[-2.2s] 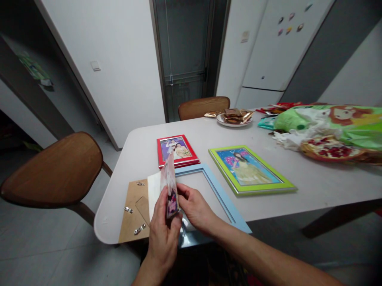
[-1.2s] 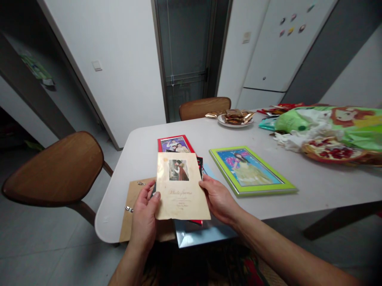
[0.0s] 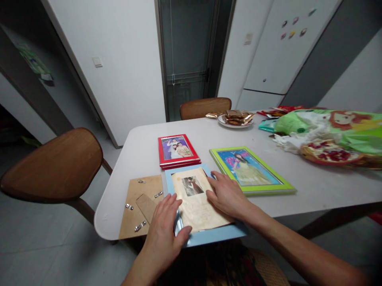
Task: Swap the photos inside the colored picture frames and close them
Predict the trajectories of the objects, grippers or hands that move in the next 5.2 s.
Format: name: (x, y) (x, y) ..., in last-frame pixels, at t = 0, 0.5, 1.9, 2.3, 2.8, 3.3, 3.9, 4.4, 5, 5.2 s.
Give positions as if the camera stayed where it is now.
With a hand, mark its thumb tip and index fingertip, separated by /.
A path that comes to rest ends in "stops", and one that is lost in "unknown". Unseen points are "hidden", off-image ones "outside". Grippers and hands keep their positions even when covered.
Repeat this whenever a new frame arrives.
light blue picture frame: (202, 203) (201, 203) (196, 198) (196, 198) (196, 198) (196, 198) (196, 198) (196, 198) (211, 193) (224, 178)
brown backing board of the blue frame: (142, 206) (142, 206) (197, 201) (193, 195) (193, 195) (193, 195) (193, 195) (193, 195) (211, 190) (217, 167)
left hand: (191, 229)/(186, 203) (199, 251)/(196, 210) (199, 230)/(191, 206) (203, 244)/(193, 216) (200, 243)/(193, 220) (201, 242)/(194, 221) (201, 243)/(194, 226) (200, 242)/(194, 226) (204, 227)/(195, 225) (218, 224)/(217, 223)
right hand: (209, 188)/(208, 182) (208, 190)/(204, 179) (218, 215)/(203, 202) (212, 193)/(205, 188) (210, 186)/(207, 190) (183, 200)/(181, 204) (183, 170)/(184, 172) (204, 214)/(196, 217) (242, 189)/(231, 183) (227, 188)/(213, 192)

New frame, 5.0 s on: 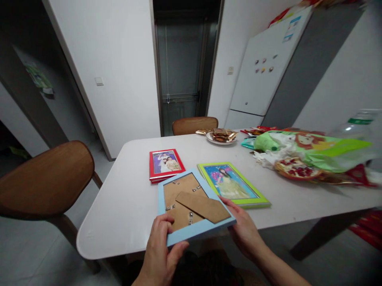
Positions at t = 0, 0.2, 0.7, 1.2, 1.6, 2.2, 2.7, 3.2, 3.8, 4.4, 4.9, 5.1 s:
light blue picture frame: (193, 206) (202, 191) (235, 180) (229, 183) stops
red frame for the purple wedding photo: (166, 163) (166, 163) (166, 163) (166, 163) (167, 164) (165, 195) (174, 211) (174, 211) (171, 210) stops
brown backing board of the blue frame: (191, 203) (196, 182) hidden hidden hidden hidden hidden hidden hidden hidden hidden hidden
brown backing board of the purple-photo frame: hidden hidden hidden hidden hidden (169, 188) (174, 208) stops
left hand: (182, 238)/(175, 237) (191, 233)/(194, 234) (221, 201)/(217, 184) (176, 181)/(172, 169) (163, 185)/(160, 176) (156, 184)/(158, 174) (156, 215)/(150, 194) (153, 212)/(149, 194) stops
right hand: (219, 202)/(212, 197) (206, 201)/(194, 205) (243, 171)/(239, 166) (208, 168)/(205, 163) (181, 170)/(184, 164) (186, 223)/(169, 199) (162, 255)/(151, 230) (186, 197)/(183, 200) (154, 202)/(156, 207) (170, 199)/(164, 191) (174, 217)/(169, 207) (174, 214)/(171, 201)

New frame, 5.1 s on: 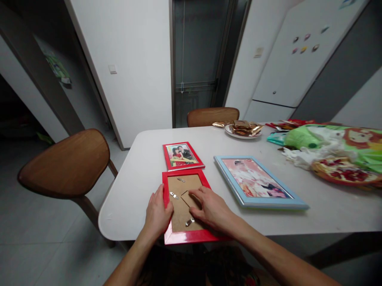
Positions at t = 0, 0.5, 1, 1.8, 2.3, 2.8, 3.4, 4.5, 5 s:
red frame for the purple wedding photo: (192, 203) (192, 203) (192, 203) (203, 200) (202, 204) (200, 207) (198, 201) stops
brown backing board of the purple-photo frame: (190, 202) (190, 198) (141, 205) (135, 201) (135, 201) (135, 201) (135, 201) (135, 201) (157, 200)
purple wedding photo with cream insert card: hidden hidden (194, 202) (191, 187) (162, 203) (164, 204) (159, 184) (194, 203) (208, 196)
left hand: (169, 200)/(165, 184) (174, 196)/(171, 185) (130, 199)/(129, 197) (201, 214)/(205, 186) (142, 215)/(138, 199) (144, 219)/(145, 206) (156, 198)/(156, 184) (173, 232)/(169, 206) unknown
right hand: (193, 207)/(189, 194) (195, 200)/(189, 187) (210, 193)/(209, 184) (207, 181)/(211, 165) (212, 187)/(210, 181) (206, 188)/(203, 179) (178, 182)/(178, 171) (205, 189)/(210, 184) unknown

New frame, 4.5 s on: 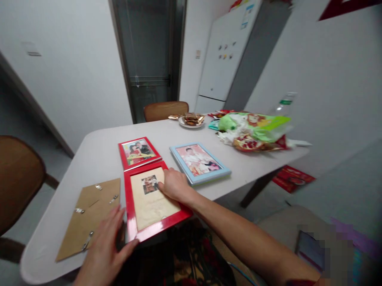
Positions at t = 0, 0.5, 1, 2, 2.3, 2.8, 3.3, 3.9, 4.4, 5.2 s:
red frame for the purple wedding photo: (154, 200) (154, 200) (154, 200) (154, 200) (154, 200) (154, 200) (154, 200) (154, 200) (154, 200) (166, 176)
brown backing board of the purple-photo frame: (91, 214) (104, 209) (117, 203) (152, 195) (151, 194) (151, 194) (151, 194) (151, 194) (151, 194) (155, 163)
purple wedding photo with cream insert card: (153, 198) (160, 188) (160, 188) hidden hidden hidden hidden hidden hidden hidden

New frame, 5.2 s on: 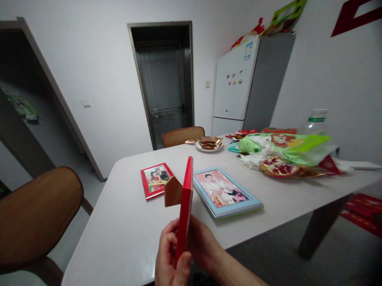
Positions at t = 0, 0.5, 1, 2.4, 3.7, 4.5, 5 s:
red frame for the purple wedding photo: (186, 207) (225, 187) (219, 187) stops
red frame for the red-dress couple photo: (158, 179) (160, 178) (164, 199) (167, 224) stops
brown backing board of the couple-photo frame: hidden hidden hidden (167, 224) (167, 224) (167, 220) (144, 224)
red-dress couple photo with white back: (158, 178) (160, 177) (164, 197) hidden hidden hidden (169, 200)
left hand: (185, 251)/(184, 238) (170, 197)/(166, 187) (177, 242)/(169, 215) (160, 270)/(157, 250) (162, 269)/(158, 265) (165, 262)/(161, 253) (130, 233)/(125, 222)
right hand: (184, 211)/(176, 218) (229, 175)/(224, 176) (216, 179)/(213, 174) (170, 248)/(160, 248) (179, 211)/(178, 214) (168, 224)/(169, 214) (156, 220)/(155, 209)

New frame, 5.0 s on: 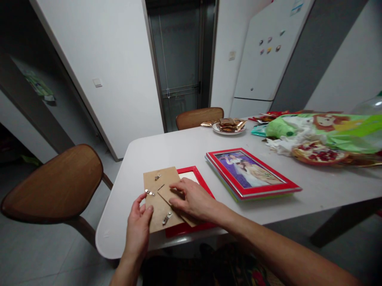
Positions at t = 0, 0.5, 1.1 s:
red frame for the red-dress couple photo: (190, 199) (190, 199) (192, 191)
brown backing board of the couple-photo frame: (165, 198) (140, 210) (137, 212)
red-dress couple photo with white back: (189, 178) (189, 178) (171, 177)
left hand: (153, 205)/(146, 195) (128, 214)/(121, 205) (177, 201)/(173, 183)
right hand: (177, 195)/(174, 186) (207, 187)/(205, 175) (195, 178)/(195, 161)

